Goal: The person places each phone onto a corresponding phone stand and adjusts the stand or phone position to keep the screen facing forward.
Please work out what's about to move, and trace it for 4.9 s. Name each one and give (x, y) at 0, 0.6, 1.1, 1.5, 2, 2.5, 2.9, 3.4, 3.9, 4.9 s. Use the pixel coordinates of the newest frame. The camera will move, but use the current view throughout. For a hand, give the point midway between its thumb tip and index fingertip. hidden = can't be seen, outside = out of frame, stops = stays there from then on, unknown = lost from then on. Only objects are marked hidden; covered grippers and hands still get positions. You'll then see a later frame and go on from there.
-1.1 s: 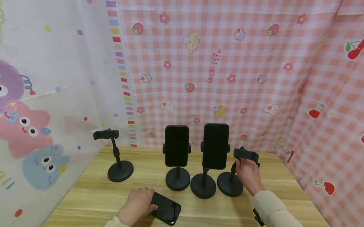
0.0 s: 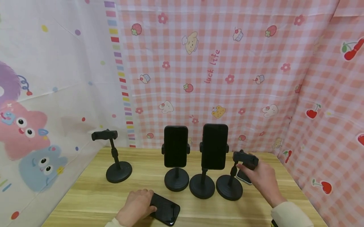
right hand: (237, 158) (238, 154) (236, 154) (236, 155) (237, 157) (238, 155) (238, 155) (238, 155) (237, 156) (244, 155)

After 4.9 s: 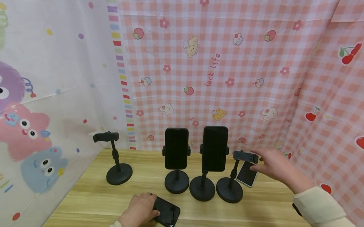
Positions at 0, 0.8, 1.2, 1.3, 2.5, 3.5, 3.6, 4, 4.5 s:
right hand: (244, 157) (255, 164) unknown

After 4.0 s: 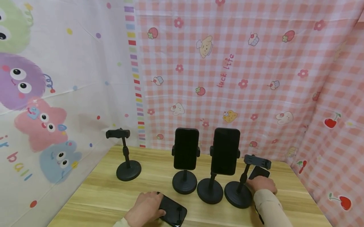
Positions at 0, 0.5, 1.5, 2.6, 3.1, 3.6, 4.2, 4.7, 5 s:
phone in pale blue-white case: (259, 175) (261, 177) (263, 182) (267, 192) (271, 195) (273, 194) (270, 190) stops
right hand: (247, 178) (254, 183) (259, 188) (264, 197) (269, 201) (269, 200) (264, 200) stops

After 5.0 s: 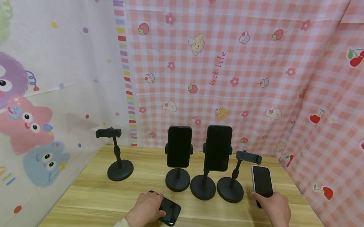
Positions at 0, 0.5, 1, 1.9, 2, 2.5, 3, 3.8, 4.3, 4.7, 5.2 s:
phone in pale blue-white case: (262, 184) (263, 186) (263, 186) (268, 185) (268, 184) (272, 180) (274, 177) (273, 171) (269, 169) stops
left hand: (163, 204) (164, 204) (167, 204) (175, 205) (176, 204) (181, 204) (187, 204) (200, 202) (217, 192) (229, 173) (235, 155)
right hand: (254, 194) (255, 196) (256, 195) (261, 191) (261, 190) (262, 187) (264, 184) (265, 178) (262, 175) stops

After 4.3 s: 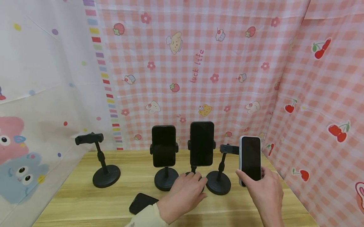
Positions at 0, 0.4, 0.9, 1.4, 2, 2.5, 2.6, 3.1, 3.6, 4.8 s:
black phone stand with round base: (221, 167) (221, 167) (221, 167) (221, 167) (222, 170) (224, 175) (227, 175) (231, 174) stops
left hand: (204, 187) (213, 167) (218, 150) (220, 146) (220, 148) (229, 148) (230, 148) (234, 152) (235, 153) (240, 155)

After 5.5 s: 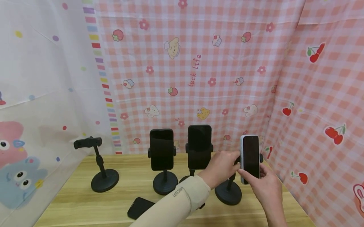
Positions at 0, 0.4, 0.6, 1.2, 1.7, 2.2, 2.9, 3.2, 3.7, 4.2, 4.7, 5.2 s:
right hand: (242, 163) (243, 163) (243, 163) (243, 163) (249, 164) (248, 163) (254, 156) (253, 153) stops

